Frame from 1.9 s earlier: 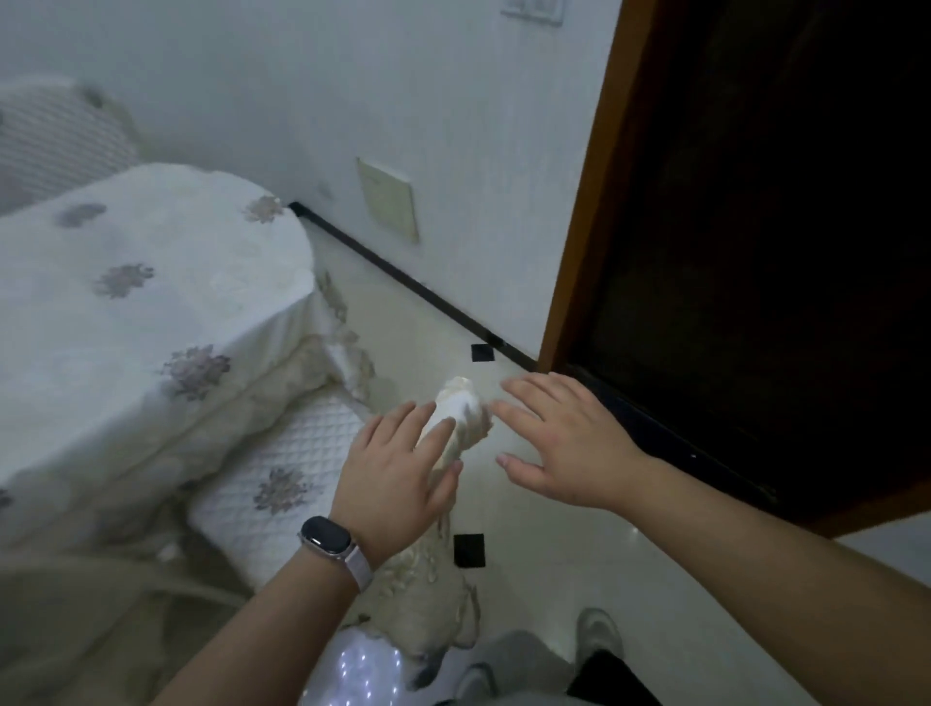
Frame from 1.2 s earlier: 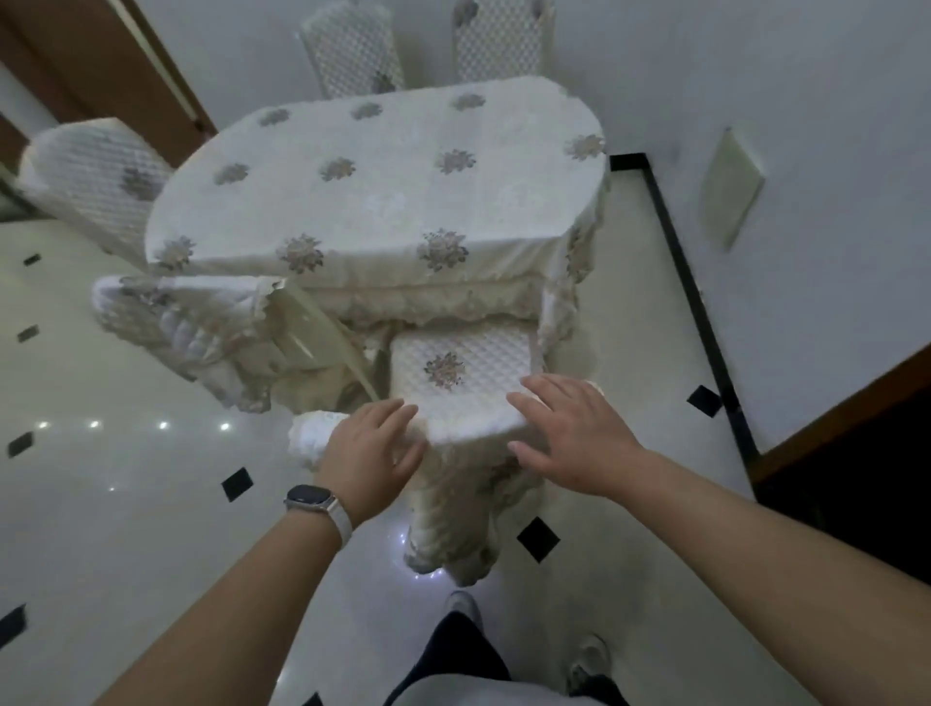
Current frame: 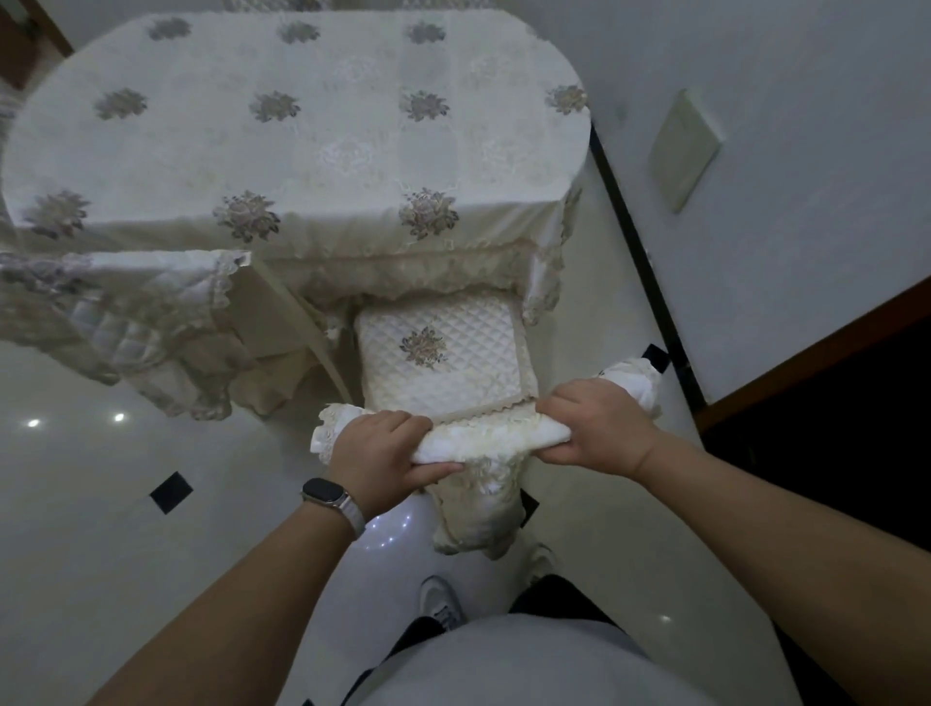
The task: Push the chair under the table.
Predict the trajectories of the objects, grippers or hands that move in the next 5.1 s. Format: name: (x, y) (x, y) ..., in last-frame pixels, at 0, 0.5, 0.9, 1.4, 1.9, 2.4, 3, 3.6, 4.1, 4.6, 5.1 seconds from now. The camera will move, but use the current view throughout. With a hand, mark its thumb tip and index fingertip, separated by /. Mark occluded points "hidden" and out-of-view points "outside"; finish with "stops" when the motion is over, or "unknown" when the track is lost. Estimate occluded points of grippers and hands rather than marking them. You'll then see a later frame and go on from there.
dining chair with quilted cream cover: (473, 437) (469, 408) (455, 369) (456, 328) (449, 301) (432, 295) (440, 296) (425, 292) (430, 285) (430, 296) (435, 319)
left hand: (459, 460)/(424, 434) (447, 411)/(412, 390) (429, 341)/(397, 331) (426, 266)/(395, 260) (415, 224)/(384, 227) (390, 218)/(363, 215) (402, 217)/(376, 211) (384, 203)/(361, 201) (391, 205)/(368, 198) (394, 209)/(373, 208) (399, 245)/(379, 237)
right hand: (533, 442)/(545, 414) (521, 399)/(538, 376) (503, 336)/(527, 312) (497, 269)/(524, 249) (483, 226)/(513, 217) (457, 218)/(491, 211) (464, 217)/(498, 208) (445, 210)/(482, 208) (454, 202)/(482, 196) (452, 220)/(483, 210) (461, 253)/(487, 237)

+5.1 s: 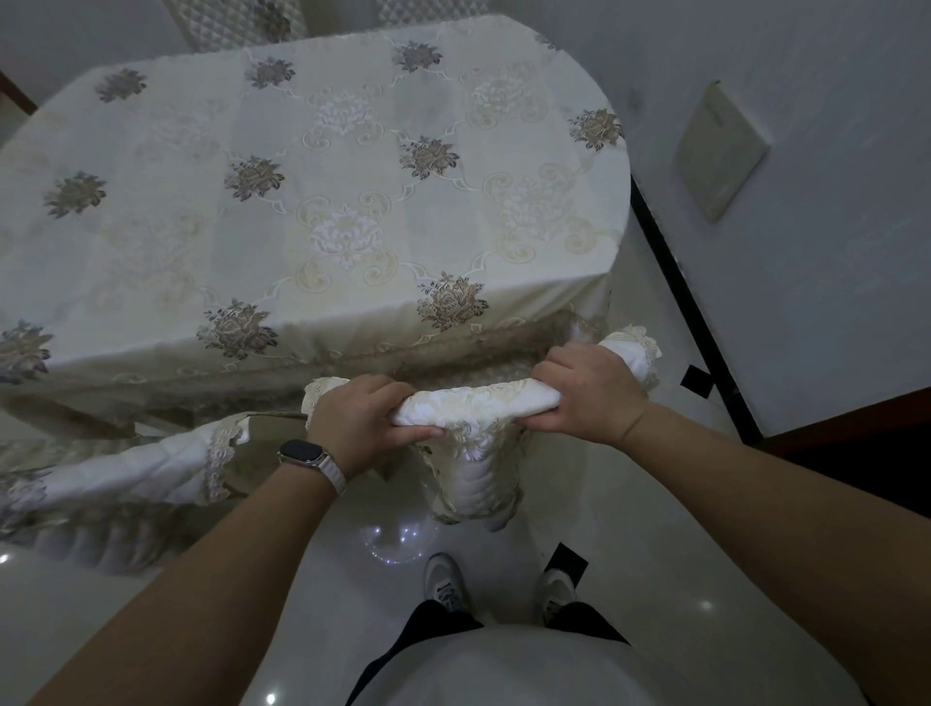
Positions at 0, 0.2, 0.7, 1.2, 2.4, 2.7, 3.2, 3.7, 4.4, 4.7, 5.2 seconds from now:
left hand: (439, 424)/(407, 397) (441, 440)/(410, 410) (440, 447)/(409, 415) (439, 451)/(410, 420) (613, 406)/(601, 357) (792, 391)/(772, 338) outside (922, 158)/(903, 132) (812, 25)/(791, 13) outside outside
right hand: (514, 410)/(546, 383) (517, 426)/(547, 395) (521, 428)/(546, 400) (516, 436)/(546, 407) (678, 403)/(682, 350) (889, 377)/(879, 323) outside outside (874, 10)/outside outside outside

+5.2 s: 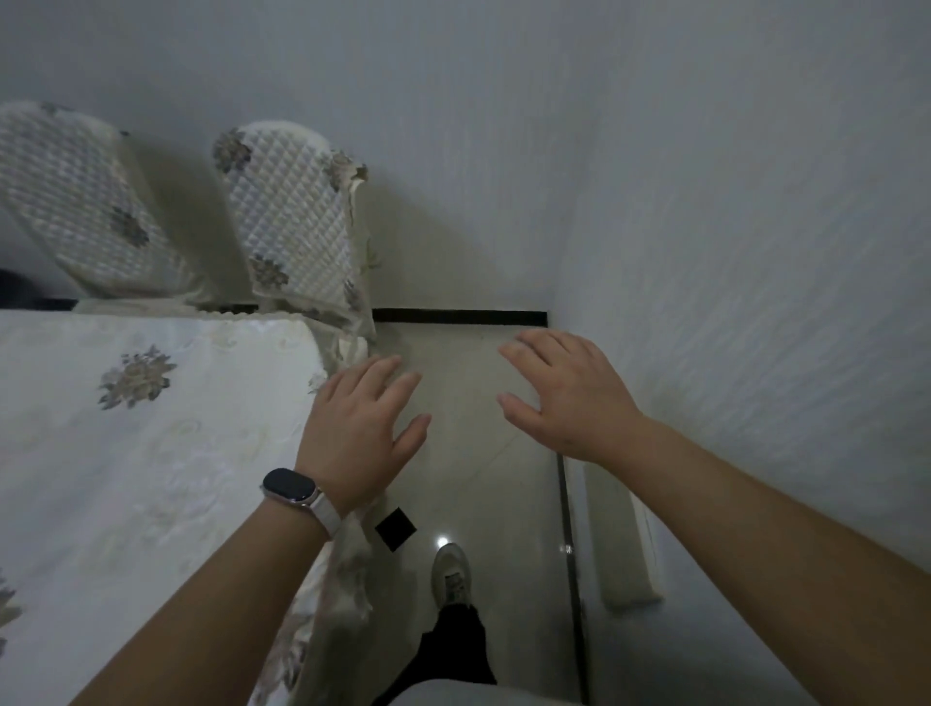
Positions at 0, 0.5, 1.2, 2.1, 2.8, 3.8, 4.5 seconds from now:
left hand: (421, 418)/(407, 382) (402, 228)/(395, 212) (397, 132)/(380, 126) (313, 133)/(297, 136) (314, 124)/(294, 134) (328, 140)/(315, 153) (320, 147)/(310, 157)
right hand: (506, 396)/(512, 356) (460, 211)/(465, 191) (421, 111)/(410, 97) (312, 110)/(298, 105) (301, 129)/(274, 129) (318, 145)/(293, 147) (308, 139)/(281, 143)

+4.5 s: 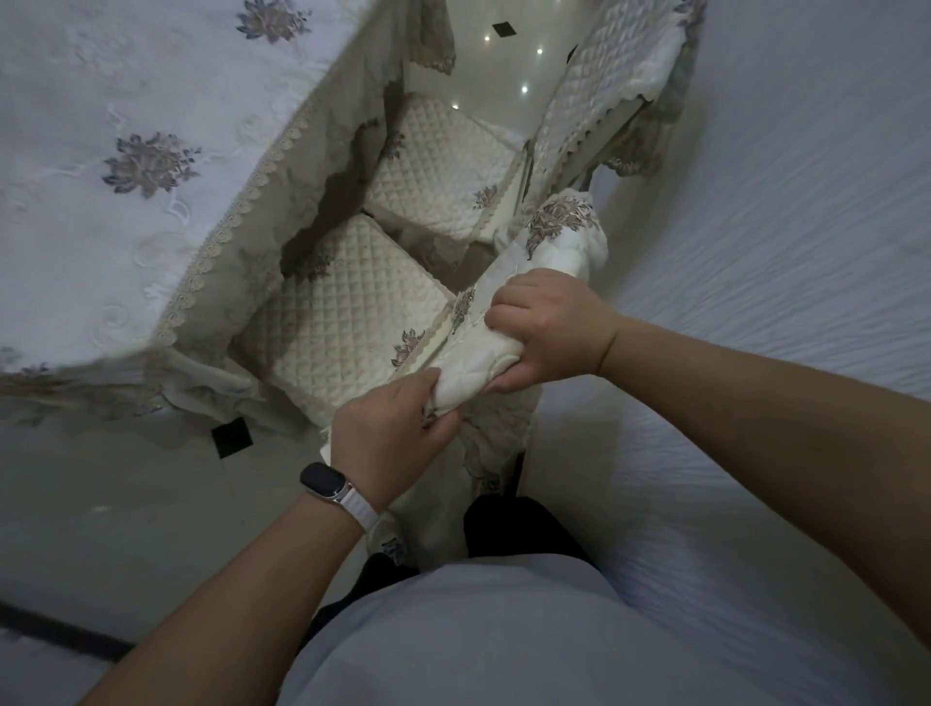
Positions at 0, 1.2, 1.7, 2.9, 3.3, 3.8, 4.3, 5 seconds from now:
dining chair with quilted cream cover: (454, 346) (386, 276) (357, 249) (343, 227) (362, 226) (356, 221) (342, 229) (327, 248)
left hand: (453, 401)/(439, 377) (362, 251)/(351, 227) (304, 182)/(284, 140) (275, 121)/(251, 127) (319, 123)/(292, 143) (309, 116)/(278, 129) (280, 132)/(245, 149) (262, 166)/(227, 181)
right hand: (479, 375)/(503, 322) (412, 202)/(437, 161) (359, 135)/(389, 98) (332, 71)/(343, 39) (363, 70)/(376, 43) (345, 60)/(361, 31) (325, 79)/(321, 37) (314, 107)/(302, 83)

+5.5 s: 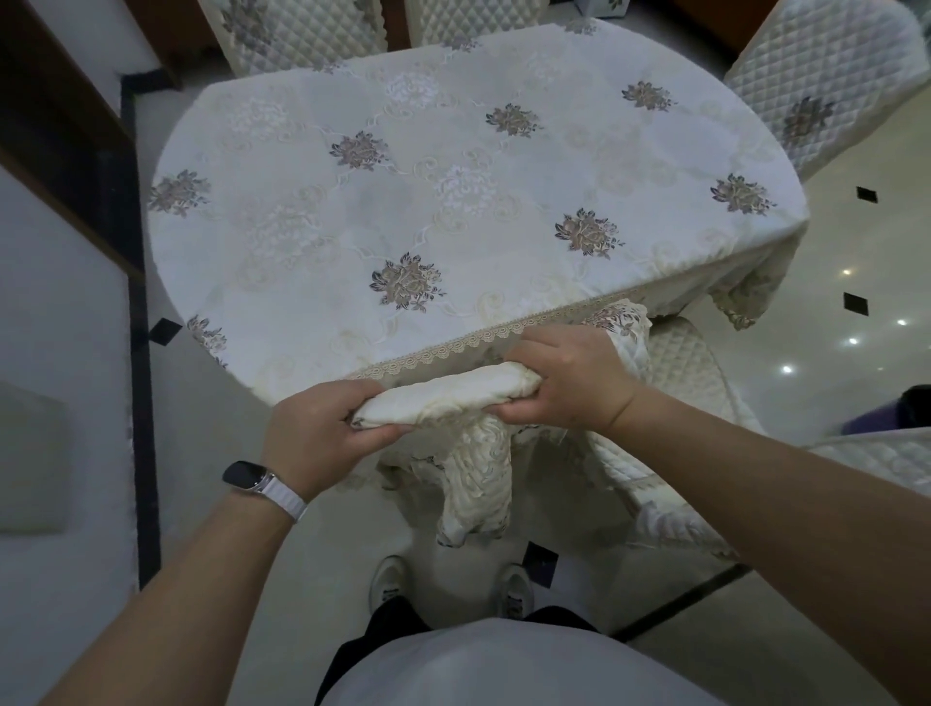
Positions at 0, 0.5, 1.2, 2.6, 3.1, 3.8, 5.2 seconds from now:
dining chair with quilted cream cover: (465, 429) (455, 414) (455, 417) (460, 434) (460, 431) (461, 418) (472, 405)
left hand: (404, 422)/(388, 394) (392, 392)/(371, 372) (398, 401)/(377, 380) (411, 434)/(390, 409) (407, 428)/(388, 408) (412, 414)/(391, 403) (435, 401)/(431, 381)
right hand: (487, 395)/(499, 358) (473, 376)/(501, 348) (476, 379)/(493, 349) (485, 404)/(509, 376) (484, 404)/(503, 375) (484, 392)/(509, 363) (501, 384)/(514, 351)

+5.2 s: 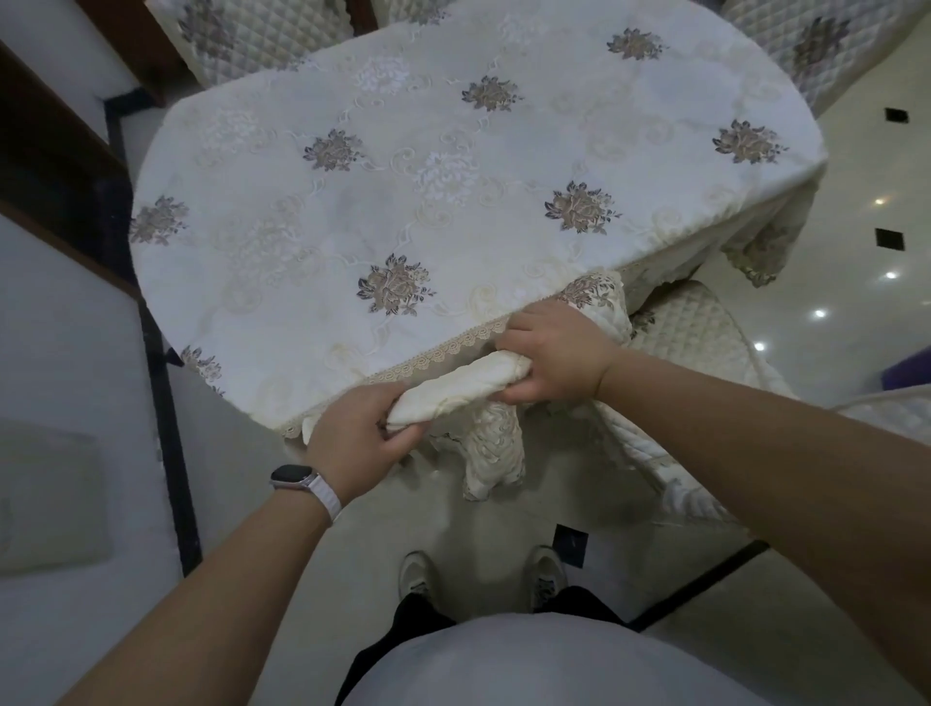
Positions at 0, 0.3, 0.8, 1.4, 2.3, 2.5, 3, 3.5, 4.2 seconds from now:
dining chair with quilted cream cover: (473, 408) (510, 389) (510, 389) (510, 389) (510, 389) hidden hidden hidden hidden
dining chair with quilted cream cover: (807, 437) (807, 437) (807, 437) (807, 437) (807, 437) (807, 437) outside outside outside
left hand: (425, 417)/(420, 396) (467, 413)/(465, 374) (571, 432)/(587, 385) (817, 483)/(841, 431) outside outside outside outside outside
right hand: (493, 391)/(505, 352) (524, 382)/(532, 342) (664, 466)/(695, 419) (928, 533)/outside outside outside outside outside outside

